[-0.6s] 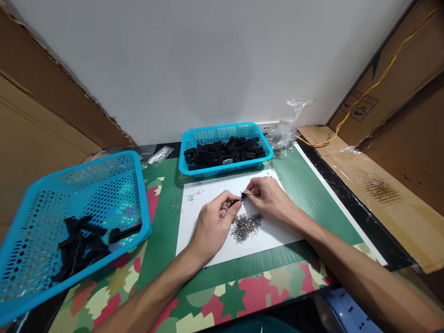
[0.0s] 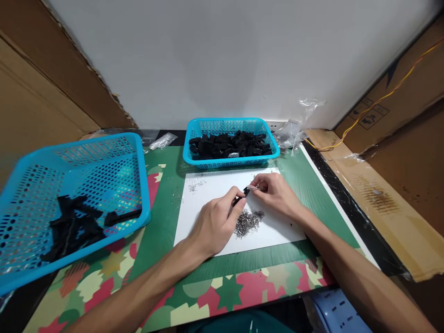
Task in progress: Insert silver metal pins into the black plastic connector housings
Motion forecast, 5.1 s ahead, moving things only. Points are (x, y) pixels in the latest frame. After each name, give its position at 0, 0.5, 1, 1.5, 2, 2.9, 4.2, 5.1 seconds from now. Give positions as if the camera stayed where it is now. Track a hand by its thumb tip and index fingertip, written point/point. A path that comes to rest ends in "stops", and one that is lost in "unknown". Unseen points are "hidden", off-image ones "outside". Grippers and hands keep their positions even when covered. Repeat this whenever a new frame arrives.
black plastic connector housing: (241, 195) (241, 197) (242, 198) (242, 200) (243, 200) (244, 202) (229, 189) hidden
long silver metal pin: (253, 188) (252, 189) (252, 192) (252, 193) (254, 187) (259, 175) (266, 166) hidden
left hand: (245, 200)/(243, 206) (245, 201)/(244, 205) (244, 204)/(245, 203) (244, 206)/(246, 205) (244, 209)/(245, 206) (244, 211)/(246, 208) (229, 193)/(231, 193) (197, 134)/(195, 126)
right hand: (253, 190)/(250, 192) (253, 191)/(251, 194) (254, 194)/(253, 197) (252, 195)/(253, 198) (259, 179)/(251, 181) (248, 183)/(253, 191) (256, 174)/(258, 183) (254, 177)/(257, 188)

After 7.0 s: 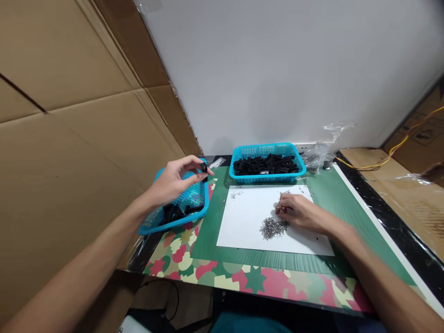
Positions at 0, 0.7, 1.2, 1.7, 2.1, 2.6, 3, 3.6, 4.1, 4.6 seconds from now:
black plastic connector housing: (203, 168) (262, 194) (259, 196) (261, 199) (262, 200) (262, 200) (263, 200) stops
left hand: (208, 174)/(205, 170) (262, 196)/(264, 190) (261, 200)/(267, 196) (263, 204)/(270, 205) (263, 205)/(270, 207) (264, 205)/(270, 206) (264, 205)/(271, 206) (263, 204)/(269, 204) (264, 204)/(269, 205) (266, 206)/(268, 210)
right hand: (280, 212)/(279, 219) (281, 208)/(284, 215) (281, 203)/(280, 207) (277, 207)/(273, 211) (278, 209)/(275, 214) (277, 207)/(276, 212) (276, 205)/(276, 211) (278, 204)/(273, 208) (277, 208)/(275, 211) (270, 205)/(270, 203)

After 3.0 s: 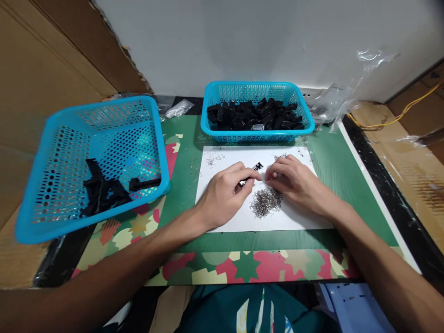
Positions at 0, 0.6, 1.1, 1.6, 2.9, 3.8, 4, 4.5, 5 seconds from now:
black plastic connector housing: (252, 172) (250, 167) (250, 166) (253, 168) (258, 167) (262, 170) (261, 168) stops
long silver metal pin: hidden hidden hidden hidden (288, 195) (288, 198) (289, 198) (297, 199) (288, 199)
left hand: (253, 180)/(262, 181) (254, 179)/(261, 178) (255, 180)/(261, 179) (259, 183)/(259, 186) (261, 187)/(251, 144) (257, 186)/(263, 152) (258, 185)/(261, 152) (261, 182)/(258, 158) (263, 186)/(259, 162)

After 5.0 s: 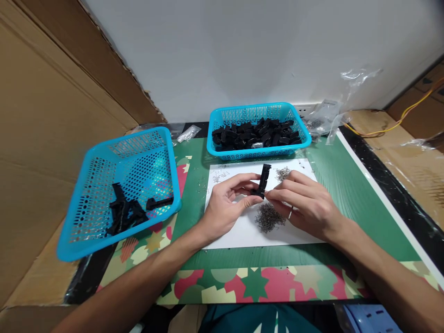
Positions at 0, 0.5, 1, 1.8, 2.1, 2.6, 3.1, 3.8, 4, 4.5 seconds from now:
black plastic connector housing: (264, 181) (267, 183) (271, 186) (265, 192) (268, 195) (258, 197) (258, 197) (249, 172) (243, 172) (215, 156)
long silver metal pin: (291, 212) (296, 203) hidden hidden hidden (267, 173) (272, 172) hidden hidden hidden
left hand: (267, 201)/(262, 178) (265, 198)/(266, 180) (267, 198)/(267, 180) (261, 200)/(260, 194) (261, 202)/(262, 193) (260, 201)/(261, 198) (260, 201)/(261, 198) (249, 182)/(243, 179) (245, 177)/(237, 176) (220, 163)/(219, 164)
right hand: (272, 197)/(267, 202) (272, 198)/(266, 199) (284, 187)/(269, 198) (291, 188)/(269, 170) (278, 175)/(276, 185) (249, 174)/(262, 195) (254, 173)/(262, 196) (301, 150)/(300, 178) (274, 168)/(287, 185) (264, 191)/(264, 193)

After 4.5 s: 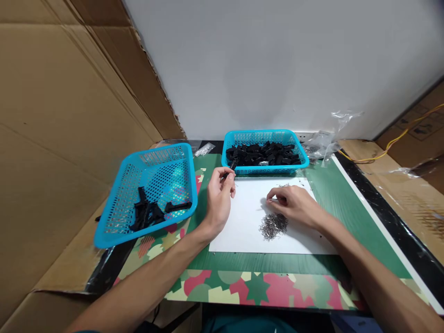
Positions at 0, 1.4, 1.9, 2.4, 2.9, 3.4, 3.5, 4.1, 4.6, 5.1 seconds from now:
black plastic connector housing: (231, 168) (252, 181) (258, 184) (260, 186) (260, 187) (258, 186) (257, 185) (259, 186) (258, 185) (266, 196)
long silver metal pin: hidden (283, 225) (286, 222) (284, 198) (282, 182) (278, 185) (277, 185) (271, 189) (266, 193) (283, 190)
left hand: (235, 174)/(234, 175) (256, 189)/(257, 191) (260, 194)/(263, 196) (262, 197)/(265, 199) (260, 197)/(265, 199) (260, 196)/(265, 197) (262, 196)/(266, 195) (262, 197)/(263, 198) (261, 195)/(261, 197) (266, 203)/(267, 186)
right hand: (269, 201)/(269, 204) (286, 235)/(284, 243) (283, 228)/(283, 231) (286, 182)/(287, 184) (282, 183)/(279, 185) (278, 181)/(281, 185) (274, 183)/(278, 187) (261, 191)/(265, 196) (263, 193)/(263, 196) (278, 193)/(281, 197)

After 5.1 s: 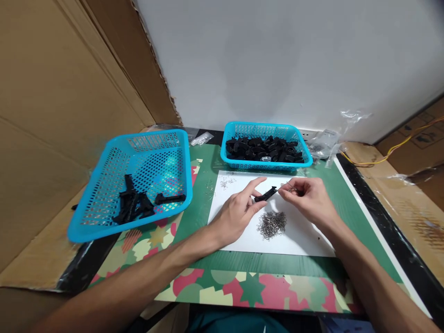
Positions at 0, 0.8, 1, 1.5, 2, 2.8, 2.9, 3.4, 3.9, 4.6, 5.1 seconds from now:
black plastic connector housing: (266, 194) (267, 206) (269, 206) (267, 207) (267, 209) (267, 204) (268, 204) (268, 205) (269, 202) (272, 148) hidden
long silver metal pin: (284, 189) (279, 197) (280, 198) (279, 198) (279, 199) (290, 181) (291, 181) (291, 181) (289, 185) hidden hidden
left hand: (266, 202)/(268, 184) (271, 215)/(276, 211) (271, 216)/(277, 213) (270, 215)/(275, 211) (271, 219)/(272, 212) (268, 213)/(271, 205) (268, 214)/(271, 205) (268, 215)/(271, 206) (265, 210)/(270, 204) (291, 151)/(285, 151) (267, 126)/(260, 125)
right hand: (279, 191)/(282, 196) (281, 201)/(283, 206) (281, 202)/(283, 207) (279, 201)/(283, 207) (280, 200)/(279, 206) (274, 188)/(280, 194) (275, 187)/(280, 194) (275, 188)/(281, 194) (275, 187)/(283, 197) (296, 170)/(291, 176) (294, 174)/(287, 179)

